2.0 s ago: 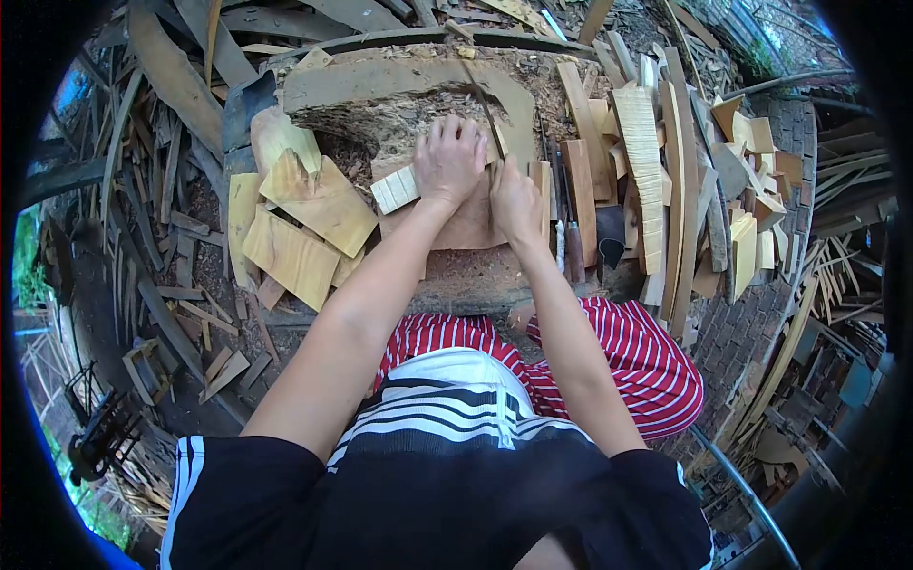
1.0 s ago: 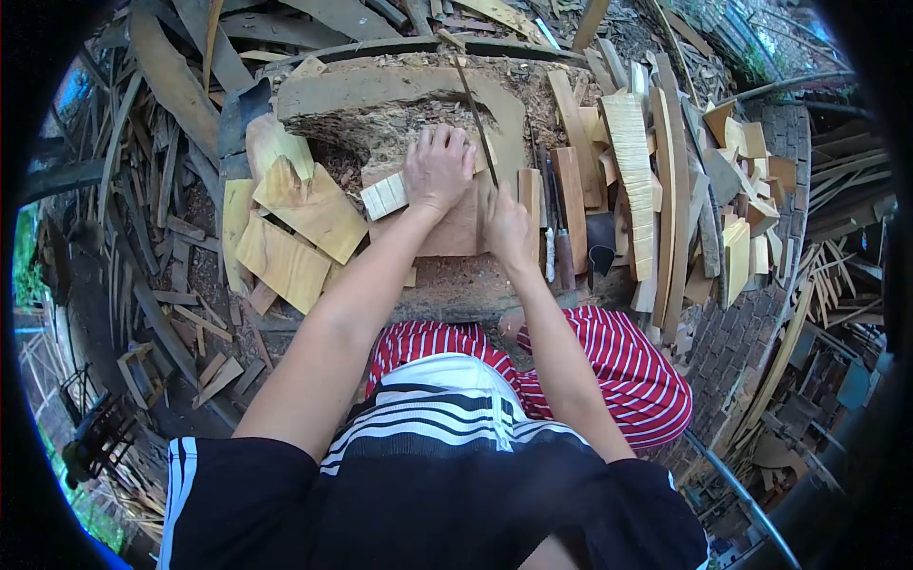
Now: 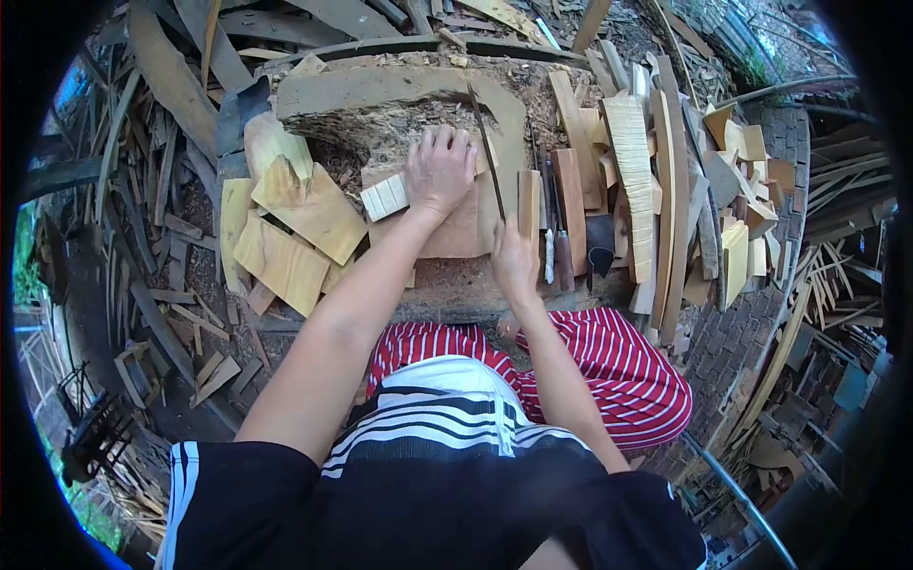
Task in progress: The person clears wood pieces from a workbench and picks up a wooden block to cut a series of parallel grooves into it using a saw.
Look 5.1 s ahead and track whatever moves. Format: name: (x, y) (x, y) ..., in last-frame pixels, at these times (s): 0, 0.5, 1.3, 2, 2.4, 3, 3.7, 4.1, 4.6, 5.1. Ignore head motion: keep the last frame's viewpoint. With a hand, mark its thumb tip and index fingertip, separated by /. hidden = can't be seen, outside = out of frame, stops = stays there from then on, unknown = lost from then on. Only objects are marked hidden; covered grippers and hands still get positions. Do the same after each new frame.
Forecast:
hand saw: (492, 171) (494, 178) (497, 153) (498, 189) (491, 160) (496, 180) (486, 136) stops
right hand: (499, 224)/(506, 217) (499, 230)/(504, 229) (491, 201)/(499, 199) (501, 240)/(507, 239) (496, 212)/(503, 213) (499, 229)/(506, 223) (493, 198)/(500, 197) (491, 191)/(500, 184) stops

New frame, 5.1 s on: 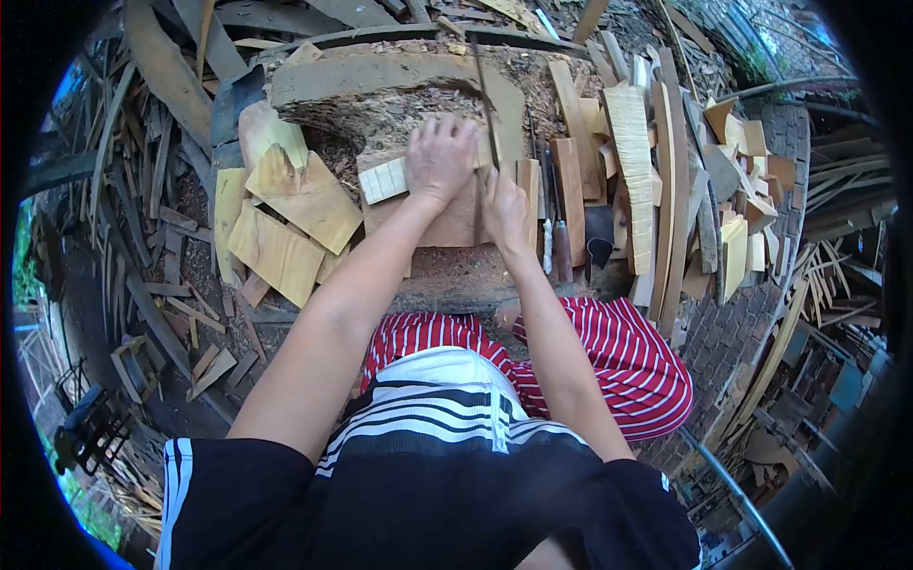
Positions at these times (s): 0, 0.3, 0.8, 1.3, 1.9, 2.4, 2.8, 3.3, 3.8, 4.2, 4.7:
hand saw: (488, 120) (492, 154) (497, 169) (496, 175) (490, 144) (485, 131) (492, 154) (490, 144) (488, 142) (483, 118) (511, 130)
right hand: (492, 174)/(497, 172) (496, 206)/(500, 207) (498, 217)/(505, 209) (499, 224)/(505, 221) (495, 199)/(502, 193) (495, 184)/(500, 184) (500, 204)/(505, 207) (499, 194)/(503, 196) (496, 194)/(502, 195) (492, 160)/(487, 176) (519, 183)/(519, 188)

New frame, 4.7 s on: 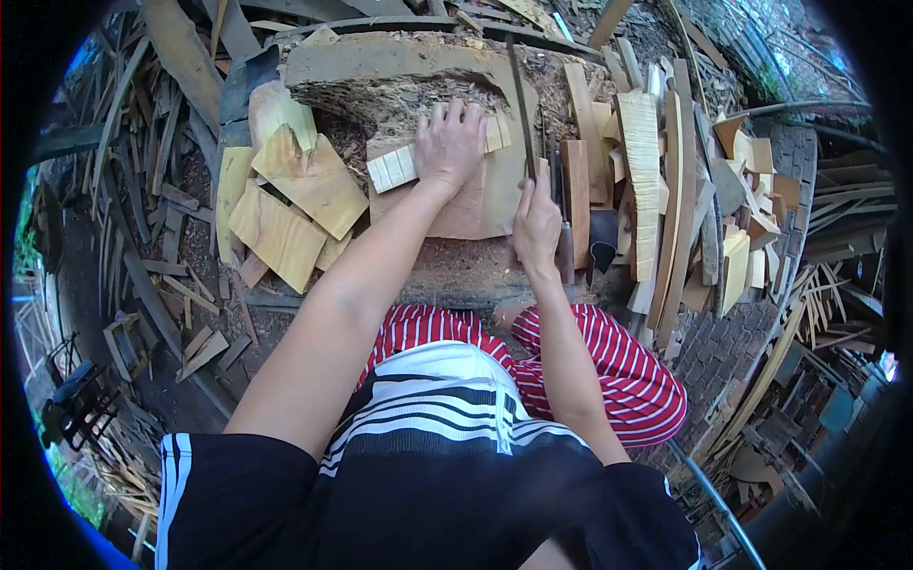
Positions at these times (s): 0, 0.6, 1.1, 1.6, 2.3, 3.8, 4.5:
hand saw: (525, 125) (503, 141) (500, 120) (504, 140) (508, 164) (506, 161) (496, 113)
right hand: (530, 179)/(529, 184) (511, 198)/(513, 203) (505, 175)/(512, 182) (510, 195)/(515, 201) (513, 216)/(519, 217) (512, 210)/(517, 212) (503, 171)/(509, 172)

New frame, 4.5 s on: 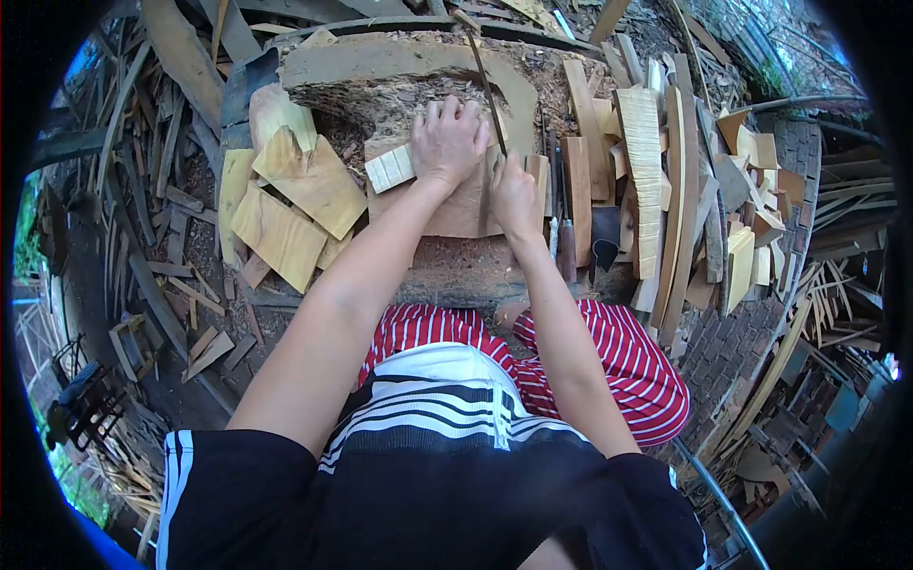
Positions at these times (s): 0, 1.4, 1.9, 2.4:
right hand: (501, 168)/(508, 169) (506, 183)/(513, 188) (505, 177)/(511, 184) (503, 175)/(509, 179)

